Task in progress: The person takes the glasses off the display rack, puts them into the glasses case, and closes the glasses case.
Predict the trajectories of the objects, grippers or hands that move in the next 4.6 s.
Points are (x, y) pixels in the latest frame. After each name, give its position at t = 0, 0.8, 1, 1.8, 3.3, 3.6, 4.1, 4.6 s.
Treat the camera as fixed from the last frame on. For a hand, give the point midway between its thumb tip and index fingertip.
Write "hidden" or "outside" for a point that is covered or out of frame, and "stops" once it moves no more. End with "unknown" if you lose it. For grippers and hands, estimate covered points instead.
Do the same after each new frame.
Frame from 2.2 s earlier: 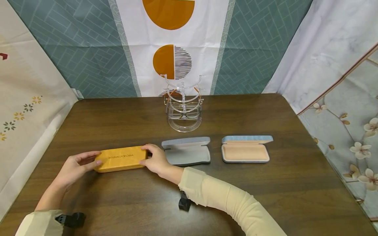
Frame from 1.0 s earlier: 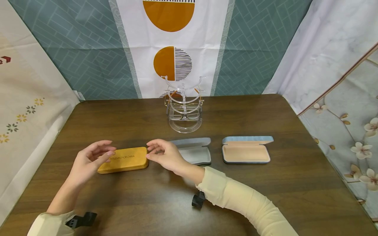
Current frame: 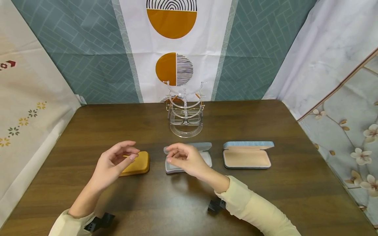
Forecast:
left hand: (133, 151) (148, 147) (151, 144) (160, 132) (162, 109) (162, 107) (164, 106) (165, 106)
right hand: (165, 156) (181, 150) (184, 146) (191, 130) (201, 110) (202, 107) stops

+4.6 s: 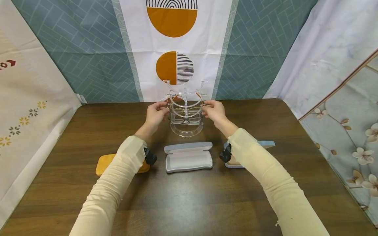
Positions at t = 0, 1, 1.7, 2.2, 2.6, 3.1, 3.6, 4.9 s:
gold wire-frame glasses: (186, 107) (186, 109) (185, 114) (185, 118) (185, 120) (186, 124) (186, 128) (189, 139)
left hand: (166, 106) (165, 107) (164, 110) (163, 114) (162, 116) (162, 121) (161, 124) (164, 139)
right hand: (201, 104) (203, 106) (203, 109) (203, 112) (204, 114) (206, 118) (207, 121) (209, 132)

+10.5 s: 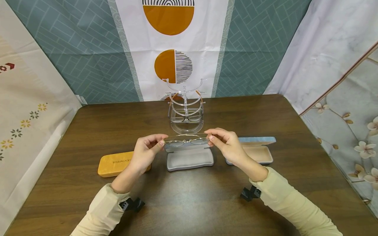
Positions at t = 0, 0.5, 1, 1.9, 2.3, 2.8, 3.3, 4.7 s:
gold wire-frame glasses: (187, 140) (187, 141) (187, 142) (190, 143) (190, 144) (190, 148) (190, 150) (190, 156)
left hand: (164, 140) (165, 140) (164, 140) (171, 149) (171, 150) (172, 151) (173, 153) (175, 161)
right hand: (205, 136) (207, 135) (206, 136) (209, 137) (208, 140) (208, 143) (208, 147) (203, 157)

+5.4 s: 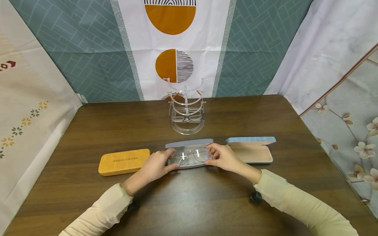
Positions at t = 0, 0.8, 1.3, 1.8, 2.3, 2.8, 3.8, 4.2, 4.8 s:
left hand: (176, 159) (176, 159) (175, 158) (174, 158) (172, 158) (170, 160) (163, 149) (166, 143) (170, 140)
right hand: (203, 156) (203, 156) (204, 156) (203, 156) (205, 156) (211, 155) (213, 144) (210, 140) (203, 139)

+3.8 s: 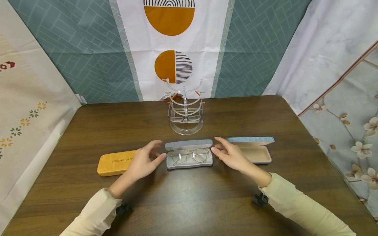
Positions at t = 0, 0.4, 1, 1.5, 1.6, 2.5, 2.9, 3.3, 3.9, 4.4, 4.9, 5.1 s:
left hand: (162, 149) (165, 143) (169, 140) (172, 141) (173, 142) (175, 145) (175, 146) (175, 148) (175, 150) (175, 152) stops
right hand: (211, 144) (208, 140) (202, 139) (202, 140) (201, 141) (200, 143) (200, 144) (200, 145) (200, 147) stops

